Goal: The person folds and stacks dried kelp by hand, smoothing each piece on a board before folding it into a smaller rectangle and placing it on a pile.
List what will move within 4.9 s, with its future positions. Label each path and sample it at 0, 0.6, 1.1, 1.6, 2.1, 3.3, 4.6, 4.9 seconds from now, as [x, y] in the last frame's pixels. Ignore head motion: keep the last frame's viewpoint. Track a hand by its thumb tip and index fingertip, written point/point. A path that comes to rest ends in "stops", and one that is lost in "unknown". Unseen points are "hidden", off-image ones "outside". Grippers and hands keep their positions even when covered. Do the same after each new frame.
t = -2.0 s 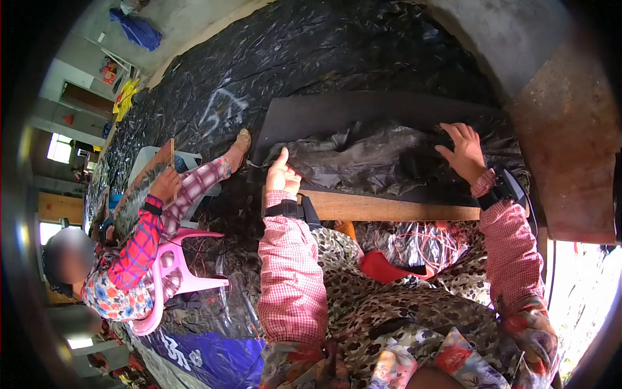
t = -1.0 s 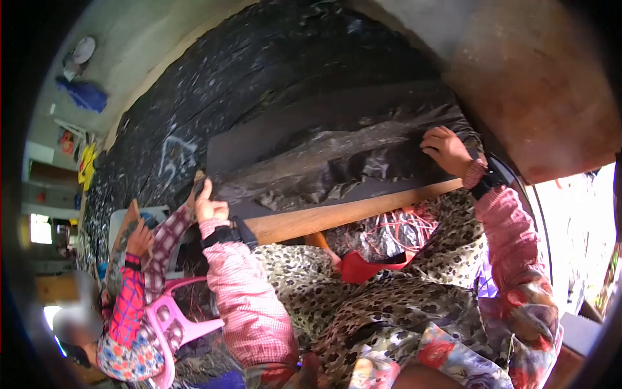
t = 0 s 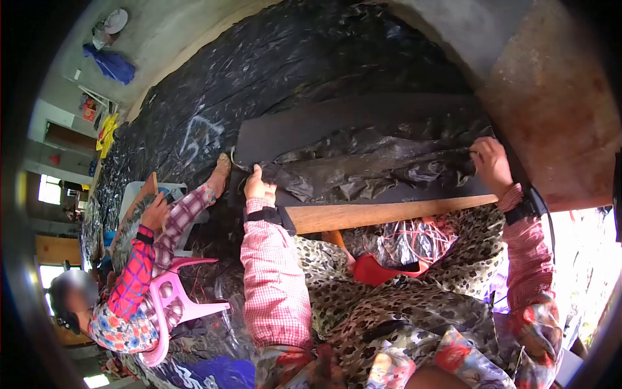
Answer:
long dark kelp strip: [374, 160] [383, 166] [369, 169] [366, 165] [373, 162] [413, 154] [397, 155] [392, 152]
left hand: [256, 162]/[255, 169] [280, 172]/[278, 178] [268, 168]/[262, 170] [284, 160]/[282, 153] [295, 152]/[289, 142] [321, 192]/[318, 177] [332, 193]/[329, 178] [331, 193]/[329, 177]
right hand: [475, 155]/[475, 150] [422, 165]/[425, 161] [391, 170]/[389, 153] [392, 176]/[388, 156] [392, 176]/[390, 155] [507, 156]/[504, 149] [459, 114]/[461, 110] [471, 101]/[475, 101]

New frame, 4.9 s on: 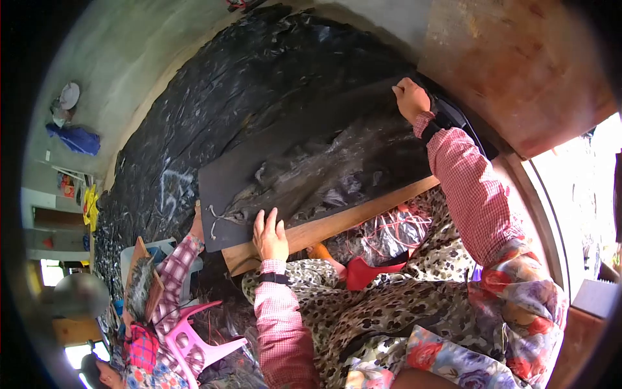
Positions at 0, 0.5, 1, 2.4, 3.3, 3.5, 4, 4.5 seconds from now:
left hand: [280, 223]/[274, 209] [269, 223]/[260, 214] [279, 201]/[270, 187] [292, 220]/[290, 216] [318, 221]/[312, 201] [310, 225]/[312, 203] [264, 245]/[245, 242] [253, 221]/[259, 225]
right hand: [394, 89]/[399, 87] [361, 163]/[356, 144] [359, 164]/[354, 146] [354, 212]/[342, 197] [408, 202]/[409, 197] [466, 155]/[466, 152] [450, 145]/[452, 141] [444, 143]/[448, 143]

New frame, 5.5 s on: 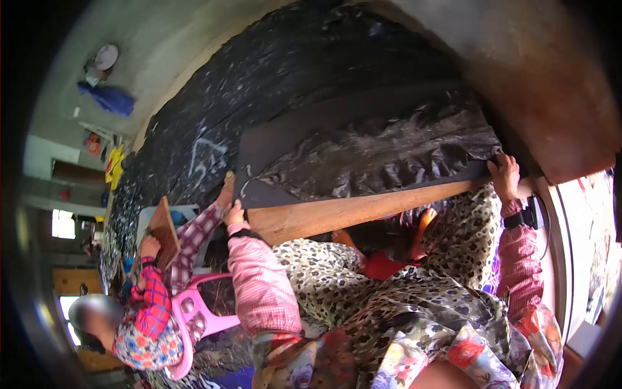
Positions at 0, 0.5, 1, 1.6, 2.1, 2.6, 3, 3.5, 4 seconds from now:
long dark kelp strip: [379, 151] [388, 164] [402, 151] [399, 138] [399, 136] [401, 127] [405, 125] [405, 142] [386, 151]
black rectangular mat: [364, 141] [367, 158] [360, 147] stops
wooden board: [374, 207] [498, 159] [502, 156] [507, 151] stops
left hand: [236, 198]/[235, 200] [236, 247]/[223, 244] [421, 199]/[420, 179] [401, 173]/[401, 169] [436, 191]/[434, 170] [404, 154]/[407, 145] [403, 166]/[413, 156] [429, 193]/[429, 187] [405, 190]/[396, 161]
right hand: [491, 165]/[498, 154] [493, 175]/[499, 165] [511, 149]/[513, 139] [505, 101]/[497, 92] [509, 105]/[500, 97] [500, 128]/[498, 105] [521, 112]/[519, 103] [510, 118]/[503, 108] [484, 98]/[484, 94]

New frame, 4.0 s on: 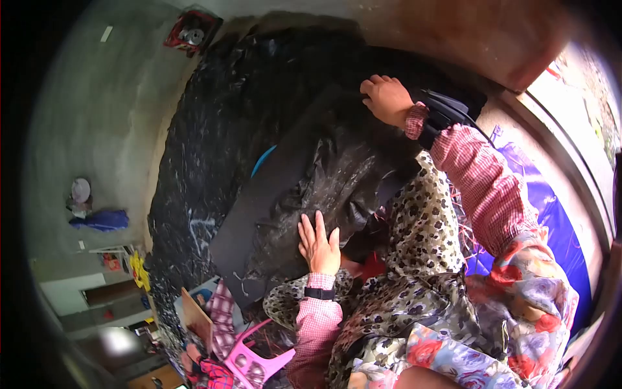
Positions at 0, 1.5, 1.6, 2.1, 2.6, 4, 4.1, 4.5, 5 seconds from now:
long dark kelp strip: [326, 190] [299, 234] [301, 235] [297, 224] [306, 206] [318, 210] [318, 204] [320, 204] [321, 200]
left hand: [336, 231]/[317, 212] [285, 286]/[281, 282] [273, 283]/[267, 281] [264, 269]/[253, 266] [298, 235]/[277, 224] unknown
right hand: [368, 100]/[368, 95] [270, 223]/[262, 214] [278, 225]/[270, 217] [319, 238]/[310, 227] [327, 241]/[316, 229] [317, 178]/[311, 171] [317, 164]/[311, 154] [391, 184]/[383, 173] [388, 179]/[390, 173]

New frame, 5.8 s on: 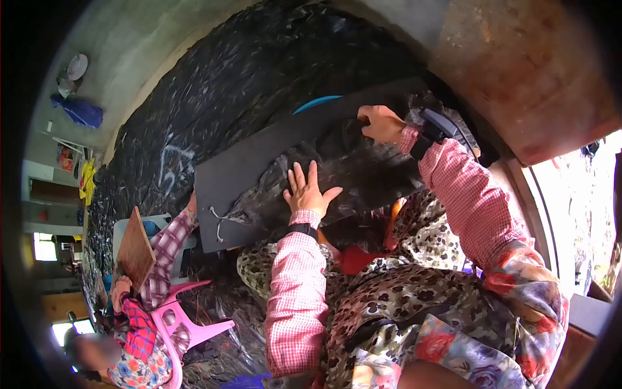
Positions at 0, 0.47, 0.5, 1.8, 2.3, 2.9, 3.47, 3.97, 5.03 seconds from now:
long dark kelp strip: [350, 170] [349, 168] [350, 168] [363, 160] [372, 157] [376, 160] [391, 154] [381, 150] [398, 148]
right hand: [365, 132]/[359, 120] [371, 106]/[370, 98] [371, 106]/[372, 98] [435, 94]/[435, 90] [454, 120]/[455, 110] [477, 134]/[464, 150] [483, 128]/[482, 126] [452, 160]/[448, 147] [493, 124]/[481, 113]

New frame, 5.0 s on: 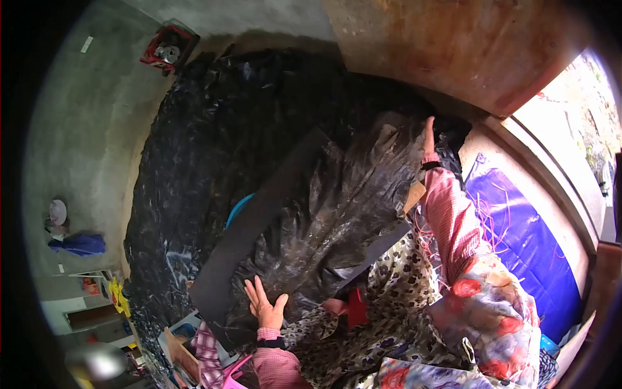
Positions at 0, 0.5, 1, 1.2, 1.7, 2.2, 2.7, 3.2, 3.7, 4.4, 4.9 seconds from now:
long dark kelp strip: [335, 209] [345, 204] [285, 244] [285, 262] [302, 256] [349, 225] [335, 221] [338, 217] [326, 235] [290, 265] [295, 259]
right hand: [433, 118]/[413, 114] [474, 64]/[453, 58] [329, 282]/[310, 268] [325, 304]/[297, 287] [391, 222]/[383, 204] [383, 219]/[379, 210] [391, 226]/[389, 218] [397, 195]/[396, 191] [407, 206]/[410, 201] [335, 253]/[326, 243] [341, 270]/[336, 264]

